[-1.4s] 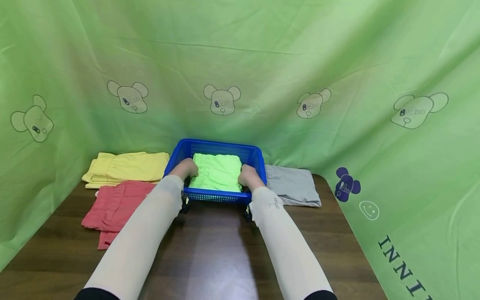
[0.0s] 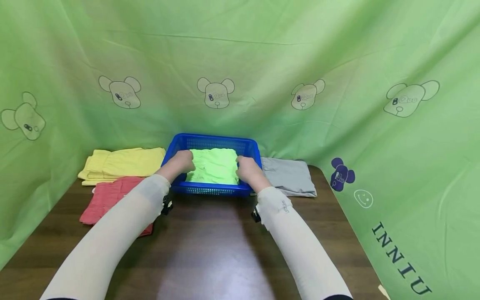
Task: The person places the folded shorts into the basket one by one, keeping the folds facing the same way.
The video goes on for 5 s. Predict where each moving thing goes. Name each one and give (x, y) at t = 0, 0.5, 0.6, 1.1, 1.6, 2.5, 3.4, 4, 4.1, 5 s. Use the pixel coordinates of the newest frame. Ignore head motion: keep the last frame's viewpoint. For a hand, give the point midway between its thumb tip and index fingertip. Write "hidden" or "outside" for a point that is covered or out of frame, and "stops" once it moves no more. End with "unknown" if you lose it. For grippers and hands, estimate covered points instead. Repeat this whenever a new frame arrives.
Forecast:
coral red folded shorts: (113, 199) (113, 199) (113, 199) (113, 199) (113, 199) (113, 199) (113, 199) (113, 199) (113, 199) (130, 210)
left hand: (195, 166) (204, 165) (204, 165) (201, 169) (196, 175) (168, 181) (123, 186) (110, 195) (110, 199) (114, 207)
right hand: (242, 165) (238, 167) (237, 168) (235, 171) (229, 173) (208, 187) (183, 199) (167, 209) (164, 211) (151, 221)

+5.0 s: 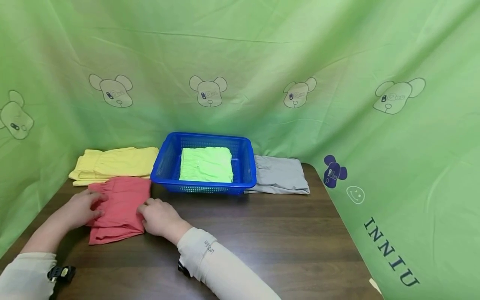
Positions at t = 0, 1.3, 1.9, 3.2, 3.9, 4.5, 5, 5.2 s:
coral red folded shorts: (121, 208) (125, 212) (131, 217) (148, 220) (154, 221) (164, 221) (169, 222) (171, 222)
left hand: (106, 207) (114, 212) (121, 215) (138, 221) (148, 222) (159, 223) (165, 222) (167, 221)
right hand: (144, 220) (143, 226) (148, 229) (162, 234) (172, 238) (183, 237) (189, 237) (192, 236)

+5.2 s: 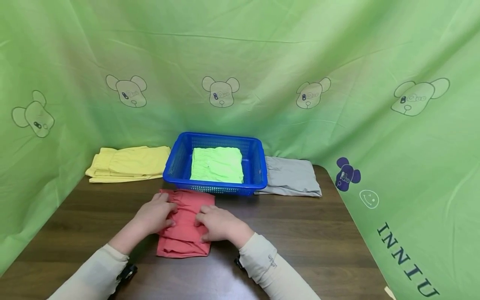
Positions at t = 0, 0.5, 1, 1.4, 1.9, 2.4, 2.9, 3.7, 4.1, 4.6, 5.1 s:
coral red folded shorts: (186, 222) (193, 222) (199, 222) (204, 223) (209, 224) (211, 224) stops
left hand: (179, 220) (185, 220) (191, 221) (196, 221) (200, 222) (202, 222) (202, 223) (199, 211) (189, 206) (188, 214) (191, 216)
right hand: (203, 236) (210, 236) (217, 236) (222, 237) (227, 237) (230, 238) (231, 238) (230, 235) (231, 228) (241, 220) (243, 224)

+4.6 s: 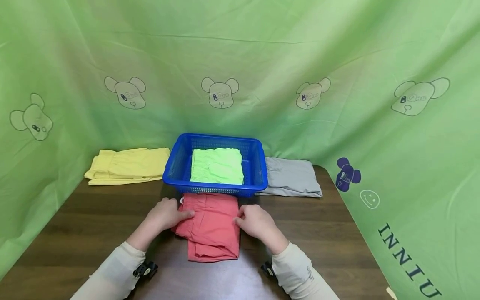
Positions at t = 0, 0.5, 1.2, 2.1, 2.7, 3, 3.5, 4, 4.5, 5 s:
left hand: (189, 215) (191, 218) (195, 213) (199, 211) (204, 212) (205, 213) (206, 209) (207, 210) (209, 213) (208, 215)

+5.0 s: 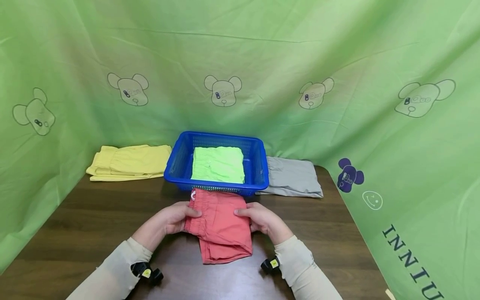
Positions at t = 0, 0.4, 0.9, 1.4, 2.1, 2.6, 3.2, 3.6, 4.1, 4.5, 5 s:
coral red folded shorts: (221, 225) (220, 227) (219, 222) (221, 218) (223, 209) (223, 201) (225, 195) (224, 189) (224, 179) (224, 170) (223, 160)
left hand: (209, 213) (208, 216) (206, 211) (206, 205) (208, 199) (210, 189) (210, 184) (209, 176) (210, 168) (210, 160) (209, 150)
right hand: (238, 215) (238, 216) (239, 215) (241, 206) (246, 195) (247, 188) (249, 183) (248, 178) (250, 170) (248, 163) (246, 154)

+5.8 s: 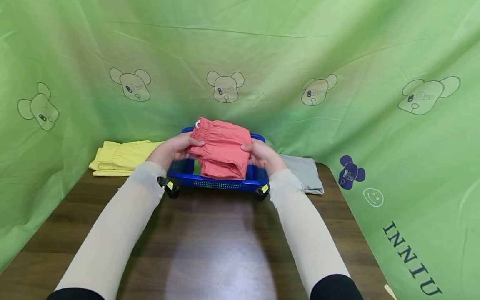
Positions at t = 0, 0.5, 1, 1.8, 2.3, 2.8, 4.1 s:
coral red folded shorts: (222, 148) (222, 148) (222, 150) (221, 155) (221, 156) stops
left hand: (209, 139) (210, 138) (210, 141) (209, 150) (209, 153) (208, 155) (201, 157)
right hand: (244, 143) (244, 142) (243, 146) (243, 153) (242, 156) (243, 161) (249, 164)

